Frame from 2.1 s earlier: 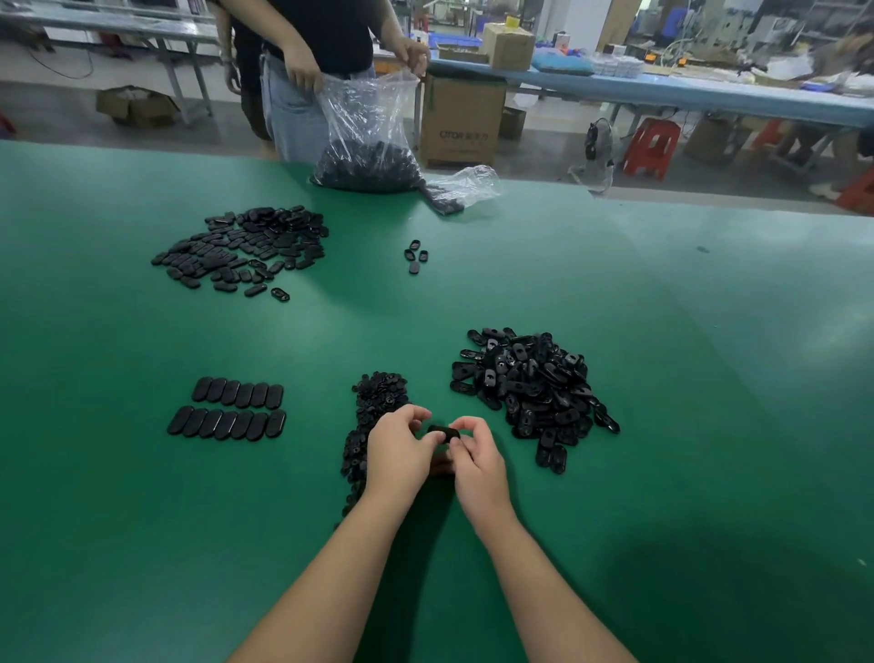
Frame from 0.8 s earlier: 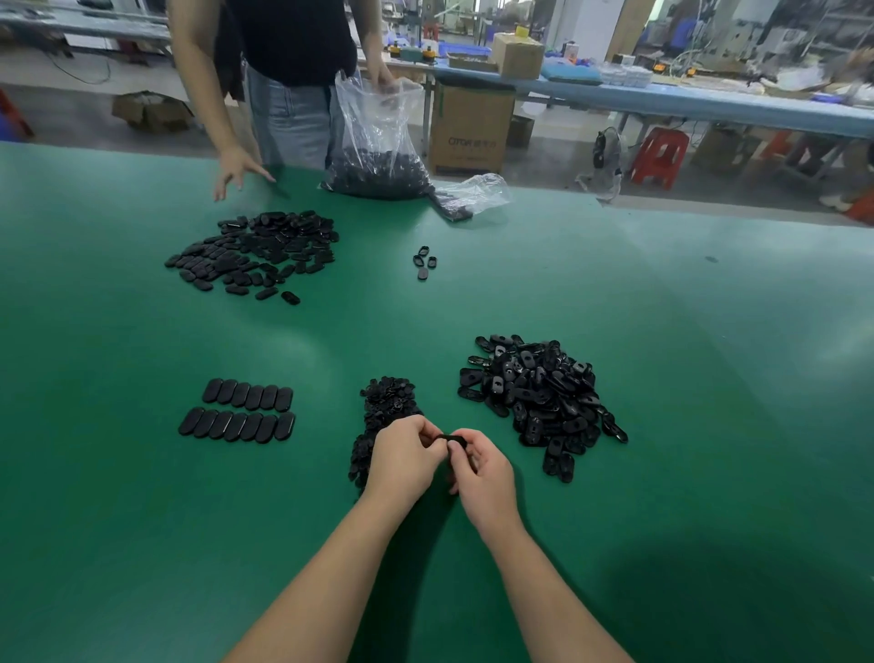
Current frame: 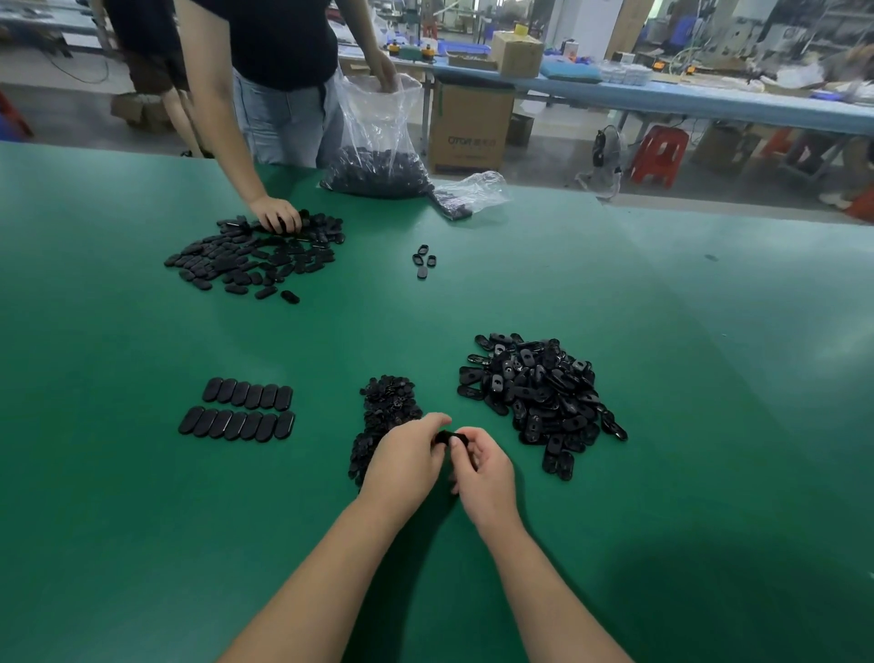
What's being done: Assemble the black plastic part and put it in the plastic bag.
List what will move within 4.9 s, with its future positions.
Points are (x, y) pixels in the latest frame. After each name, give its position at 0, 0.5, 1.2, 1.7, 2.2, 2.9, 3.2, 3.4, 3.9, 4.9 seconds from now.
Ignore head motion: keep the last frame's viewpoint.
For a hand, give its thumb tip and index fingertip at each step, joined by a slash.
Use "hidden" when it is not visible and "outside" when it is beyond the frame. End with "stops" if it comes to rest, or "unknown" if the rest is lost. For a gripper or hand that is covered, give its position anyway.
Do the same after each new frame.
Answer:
black oval plastic shell: (449, 437) (317, 415) (303, 415) stops
black oval plastic shell: hidden hidden hidden hidden (474, 423) (465, 425) (453, 434) (456, 430) (446, 438) (449, 435)
left hand: (438, 435)/(444, 415) (314, 417)/(305, 419) (353, 420)/(355, 422) (352, 425)/(353, 428) (348, 420)/(351, 431) (357, 424)/(355, 430) (355, 427)/(355, 434) (355, 427)/(354, 435) (345, 422)/(341, 432) (335, 425)/(346, 417)
right hand: (453, 441)/(448, 443) (453, 438)/(445, 435) (451, 441)/(442, 442) (452, 437)/(450, 423) (474, 424)/(480, 405) (465, 431)/(462, 415) (455, 439)/(451, 436) (456, 437)/(456, 433) (448, 443)/(443, 444) (456, 443)/(451, 428)

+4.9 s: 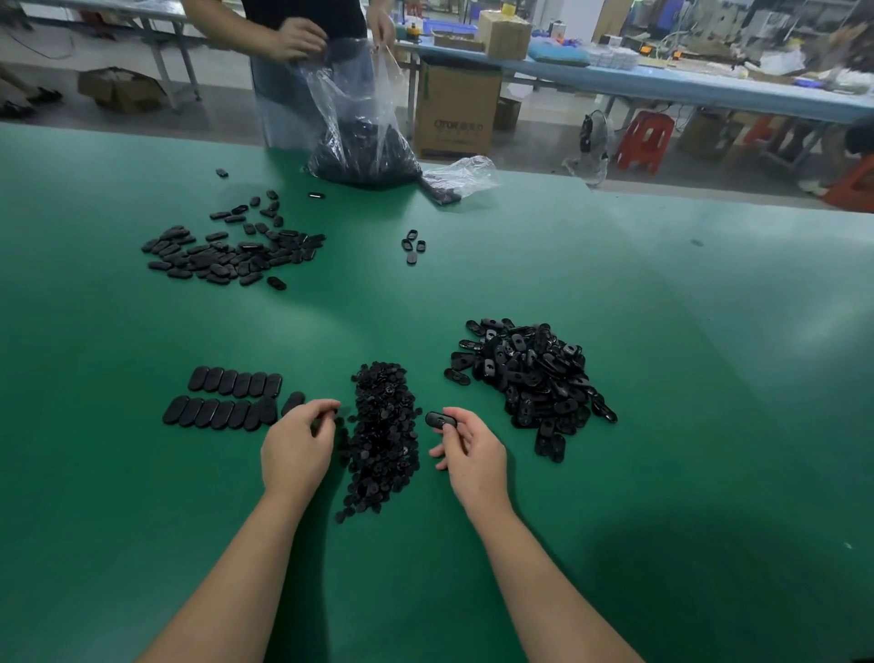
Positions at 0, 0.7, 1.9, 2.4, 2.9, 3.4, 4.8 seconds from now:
left hand: (326, 413)/(337, 405) (328, 412)/(333, 414) (326, 413)/(332, 408) (404, 410)/(409, 405) (433, 415)/(440, 414) (446, 420)/(442, 418) (445, 420)/(444, 423)
right hand: (449, 429)/(443, 414) (442, 430)/(450, 430) (447, 425)/(444, 416) (447, 428)/(436, 411) (449, 427)/(437, 413) (456, 422)/(442, 416) (454, 420)/(447, 418)

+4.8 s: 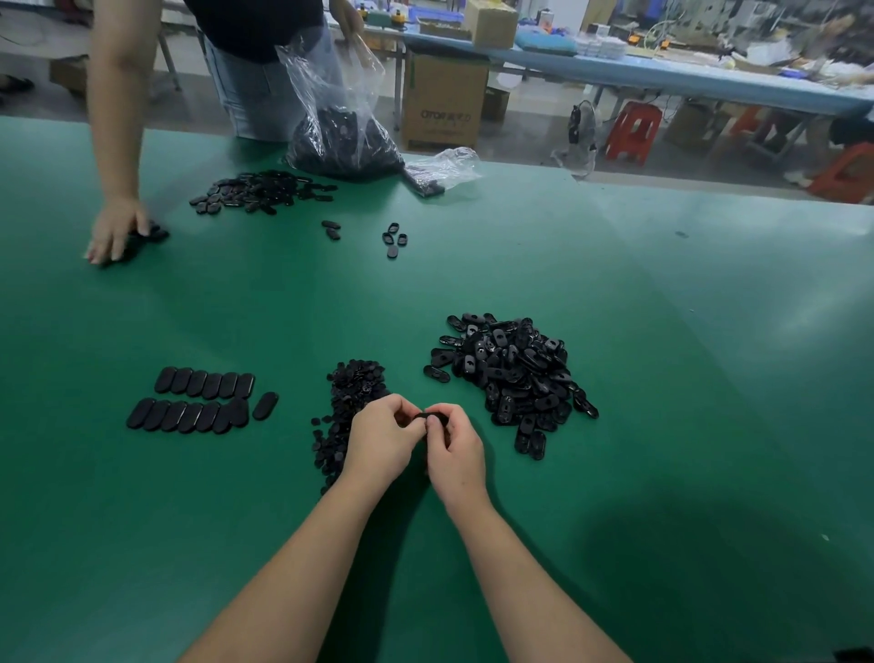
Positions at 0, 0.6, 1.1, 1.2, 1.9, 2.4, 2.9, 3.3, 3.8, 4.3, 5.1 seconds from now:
black oval plastic shell: (430, 417) (431, 417) (408, 407) (377, 394) (258, 403) (249, 402) stops
black oval plastic shell: (436, 373) (436, 373) (436, 373) (436, 373) (436, 373) (436, 373) (436, 373) (436, 373) (421, 411) (421, 405) (423, 420)
left hand: (422, 418)/(421, 422) (419, 418)/(424, 411) (399, 410)/(396, 400) (373, 399)/(369, 386) (266, 405)/(258, 409) (308, 415)/(314, 412) (303, 406)/(303, 413) (310, 414)/(305, 420) (310, 415)/(305, 420) (308, 415)/(304, 420) (295, 409)/(299, 393)
right hand: (432, 419)/(425, 416) (433, 417)/(427, 418) (430, 414)/(427, 411) (429, 415)/(426, 411) (427, 417)/(421, 419) (426, 417)/(419, 421) (427, 423)/(418, 424) (431, 391)/(439, 366) (419, 410)/(422, 393) (427, 413)/(432, 384) (429, 416)/(428, 410)

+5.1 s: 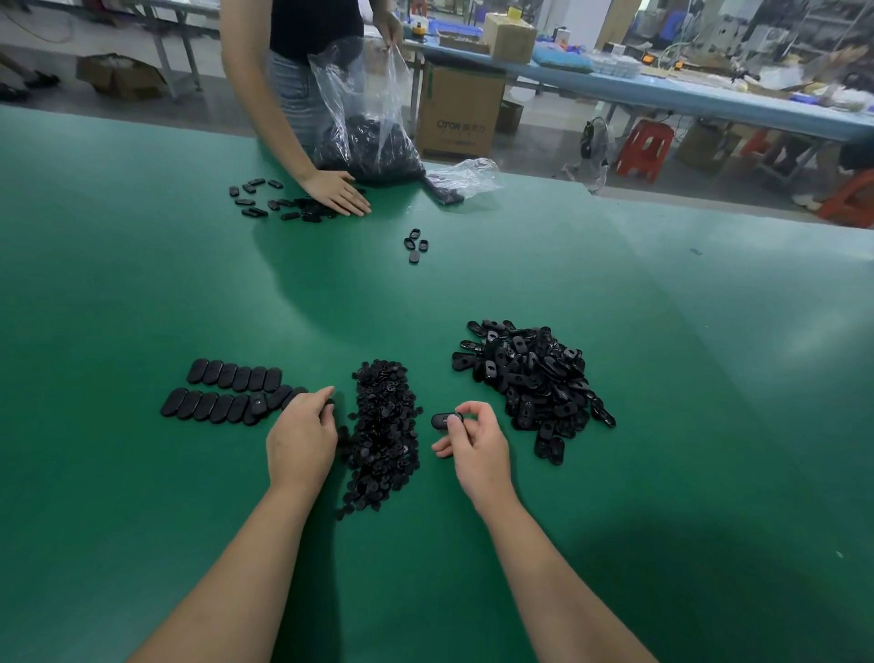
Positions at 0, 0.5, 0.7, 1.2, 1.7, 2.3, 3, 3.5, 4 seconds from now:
left hand: (322, 405)/(325, 389) (324, 403)/(327, 392) (327, 408)/(333, 400) (342, 399)/(349, 391) (420, 424)/(429, 426) (433, 422)/(432, 409) (428, 428)/(431, 423) (432, 425)/(427, 422) (432, 422)/(430, 418)
right hand: (453, 417)/(453, 412) (458, 418)/(443, 417) (451, 424)/(437, 418) (443, 423)/(435, 420) (443, 423)/(437, 422) (446, 426)/(438, 423) (436, 426)/(431, 422) stops

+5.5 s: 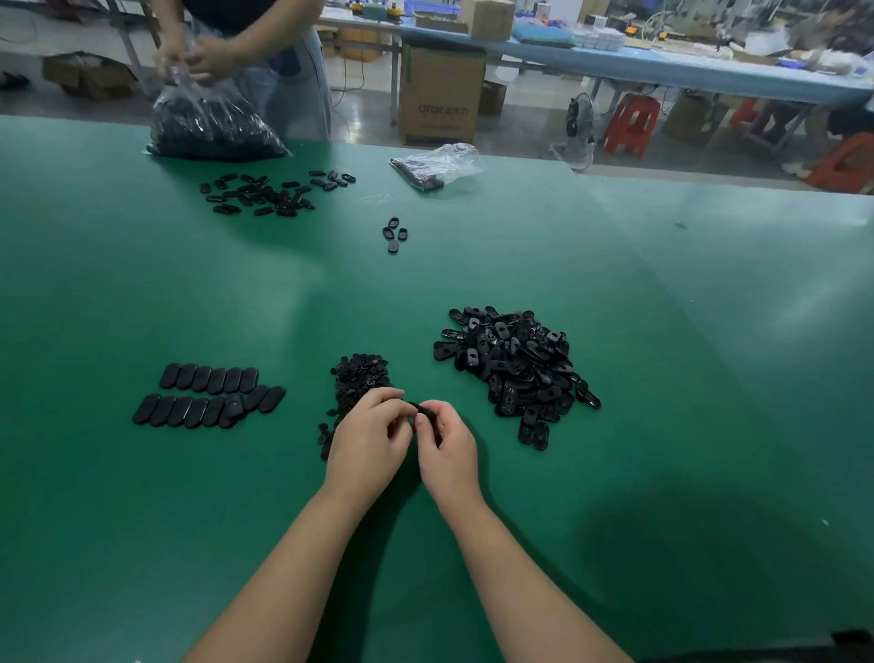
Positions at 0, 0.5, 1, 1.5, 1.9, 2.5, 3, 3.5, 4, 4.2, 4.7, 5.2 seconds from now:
black oval plastic shell: (422, 410) (419, 411) (419, 413) (424, 411) (425, 411) (423, 413) (275, 393) (251, 401) stops
left hand: (403, 419)/(412, 413) (407, 413)/(414, 405) (410, 415)/(417, 411) (415, 415)/(421, 414) (415, 413)/(421, 414) (409, 420)/(422, 402) (277, 401)/(261, 397) (307, 405)/(312, 406) (318, 414)/(321, 410) (318, 411)/(321, 412) (304, 407)/(304, 414) (303, 407)/(304, 414)
right hand: (419, 417)/(415, 411) (422, 416)/(416, 415) (422, 417)/(414, 414) (424, 414)/(418, 414) (426, 415)/(419, 415) (425, 414)/(415, 412) (420, 413)/(411, 412) (417, 414)/(408, 416) (419, 417)/(407, 418) (420, 420)/(407, 420) (422, 406)/(420, 394) (442, 376)/(451, 360)

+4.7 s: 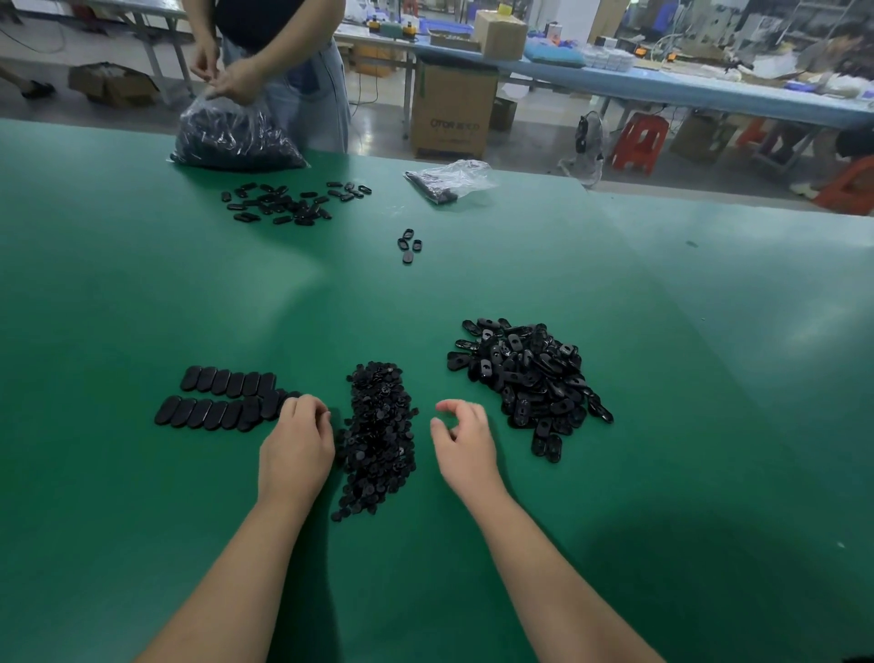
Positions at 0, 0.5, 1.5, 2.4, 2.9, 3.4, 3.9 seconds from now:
black oval plastic shell: hidden hidden (460, 378) (442, 421) (439, 425) (442, 418) (435, 418)
left hand: (322, 412)/(321, 420) (320, 413)/(320, 419) (319, 412)/(320, 421) (319, 416)/(322, 412) (310, 412)/(318, 406) (315, 412)/(324, 409) (343, 409)/(347, 401)
right hand: (437, 416)/(435, 403) (457, 386)/(465, 371) (469, 383)/(463, 365) (441, 434)/(441, 410) (439, 427)/(439, 426) (441, 426)/(443, 427) (446, 426)/(432, 409)

